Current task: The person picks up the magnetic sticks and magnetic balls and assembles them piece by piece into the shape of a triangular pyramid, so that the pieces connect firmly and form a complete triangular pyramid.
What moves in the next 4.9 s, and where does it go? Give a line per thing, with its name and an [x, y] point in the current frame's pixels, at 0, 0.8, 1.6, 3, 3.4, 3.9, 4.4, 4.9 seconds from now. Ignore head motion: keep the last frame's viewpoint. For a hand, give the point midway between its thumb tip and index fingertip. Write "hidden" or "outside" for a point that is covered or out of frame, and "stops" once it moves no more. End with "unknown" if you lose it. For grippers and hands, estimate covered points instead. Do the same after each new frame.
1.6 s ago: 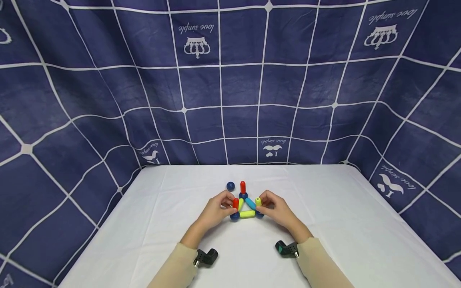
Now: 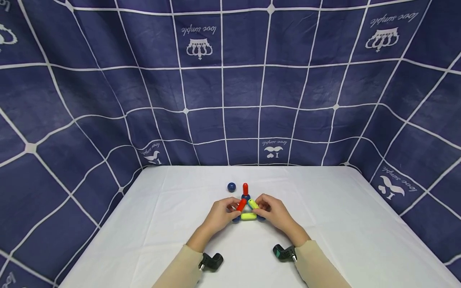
left hand: [239, 211] [239, 212] [238, 212] [238, 212] [239, 212] [238, 212] [235, 207] [229, 193]
right hand: [252, 211] [247, 188] [241, 191] [249, 197] [256, 211] stops

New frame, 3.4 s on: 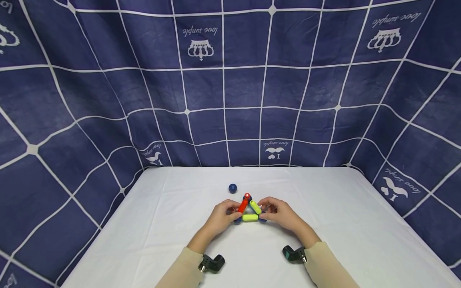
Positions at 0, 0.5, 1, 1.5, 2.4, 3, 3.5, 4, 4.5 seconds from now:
dark blue magnetic ball: [233, 188] [233, 188] [233, 188] [233, 188] [232, 194] [234, 192] [239, 191] [246, 193] [248, 195]
left hand: [240, 213] [240, 213] [237, 208] [230, 195] [233, 196] [233, 194] [238, 192] [244, 194] [245, 195]

